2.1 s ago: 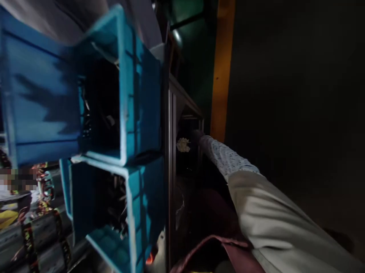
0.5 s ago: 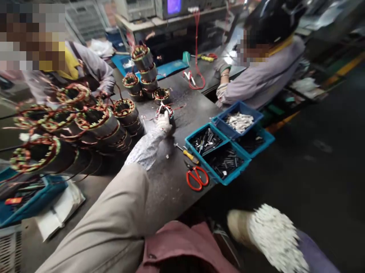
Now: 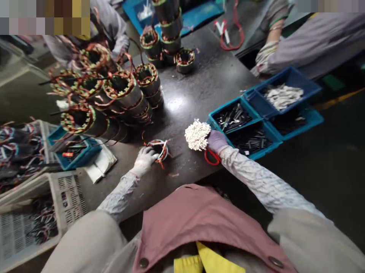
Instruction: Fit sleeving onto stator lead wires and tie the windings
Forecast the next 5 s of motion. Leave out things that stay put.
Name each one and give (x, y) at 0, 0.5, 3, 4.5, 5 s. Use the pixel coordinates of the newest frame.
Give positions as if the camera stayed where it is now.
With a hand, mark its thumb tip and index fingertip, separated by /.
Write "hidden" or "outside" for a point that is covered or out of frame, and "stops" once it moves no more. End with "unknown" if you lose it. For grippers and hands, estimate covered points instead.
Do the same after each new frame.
bundle of white sleeves in brown wrap: (198, 136) (188, 131) stops
small stator with white rim and red windings: (157, 152) (146, 176) (150, 175) stops
left hand: (157, 160)/(160, 157) (138, 182)/(148, 181) (148, 173)/(153, 168) (144, 174)/(150, 170) (144, 176)/(149, 171)
right hand: (199, 139)/(201, 138) (204, 136)/(201, 140) (163, 173)/(167, 173) (249, 142)/(250, 139) (227, 118)/(228, 116)

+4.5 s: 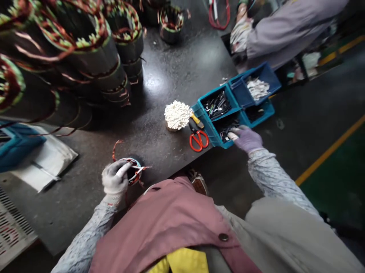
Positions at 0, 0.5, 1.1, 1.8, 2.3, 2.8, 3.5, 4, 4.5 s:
left hand: (124, 171)/(131, 165) (123, 173)/(129, 167) (126, 171)/(133, 163) (128, 171)/(134, 161) (126, 171)/(134, 163) (128, 170)/(135, 163) (144, 174)/(148, 167) (121, 163)/(125, 158) (109, 179)/(112, 172)
right hand: (230, 129)/(230, 127) (210, 106)/(211, 104) (184, 149)/(183, 146) (149, 170)/(154, 165) (149, 170)/(152, 166) (147, 170)/(150, 169) (137, 167)/(146, 171) (134, 163)/(134, 160) (125, 163)/(128, 161)

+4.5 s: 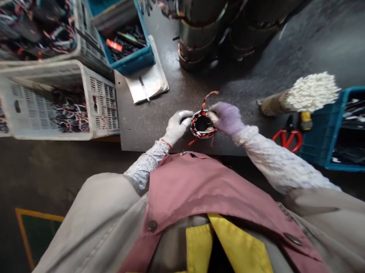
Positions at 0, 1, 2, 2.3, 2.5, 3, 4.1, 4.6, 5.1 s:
left hand: (187, 119)/(191, 115) (203, 119)/(214, 107) (204, 116)/(200, 114) (210, 118)/(202, 120) (203, 111)/(199, 118) (195, 146)/(190, 152) unknown
right hand: (208, 114)/(208, 114) (207, 121)/(209, 118) (207, 121)/(205, 119) (207, 119)/(204, 118) (205, 126)/(200, 122) (196, 135)/(197, 135) (199, 142)/(200, 132) (217, 132)/(217, 124) (198, 89)/(194, 99)

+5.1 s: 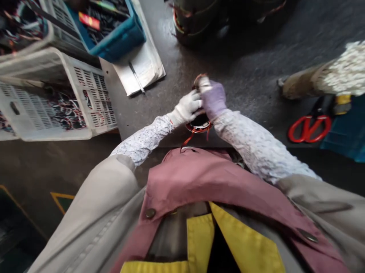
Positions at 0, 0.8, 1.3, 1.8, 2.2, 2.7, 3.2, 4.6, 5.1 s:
small stator with white rim and red windings: (199, 118) (199, 116) (199, 116) (199, 116) (199, 116) (198, 118) (191, 122) (166, 138) (81, 149)
long black stick with green mark: hidden hidden hidden hidden (277, 136) (250, 148) (227, 159) hidden (64, 43)
left hand: (205, 111)/(205, 109) (353, 139)/(312, 131) (298, 138)/(270, 129) (325, 167)/(321, 140) (216, 170)/(219, 159) (175, 155)/(179, 150) (217, 166)/(217, 130) (169, 121)/(172, 125) (82, 147)/(92, 148)
right hand: (200, 75)/(195, 88) outside outside outside (255, 126)/(270, 133) (201, 117)/(209, 115) (230, 146)/(251, 147) unknown

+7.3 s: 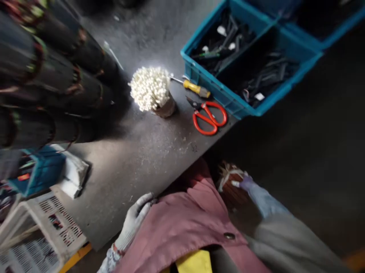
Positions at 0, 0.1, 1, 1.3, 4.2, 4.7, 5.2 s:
stator with yellow-green insulation and copper windings: hidden hidden outside outside (150, 180) (148, 179) (150, 171)
left hand: (154, 202)/(153, 194) (157, 197)/(157, 191) (116, 183)/(113, 177) (16, 149)/outside (151, 190)/(150, 178) (152, 193)/(148, 181) (157, 185)/(158, 176)

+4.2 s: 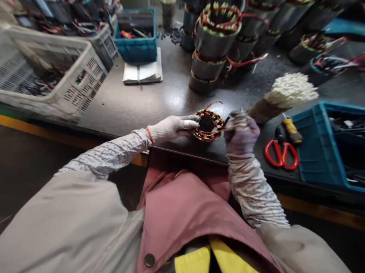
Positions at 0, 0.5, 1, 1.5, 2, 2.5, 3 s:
single white sleeve: hidden hidden hidden hidden hidden (216, 157) (213, 142)
left hand: (190, 134)/(200, 128) (190, 136)/(195, 128) (194, 138)/(201, 135) (203, 142)/(205, 137) (198, 142)/(208, 134) (199, 141)/(212, 129) unknown
right hand: (226, 122)/(218, 123) (225, 140)/(237, 132) (288, 105)/(297, 104) (322, 89)/(312, 95) unknown

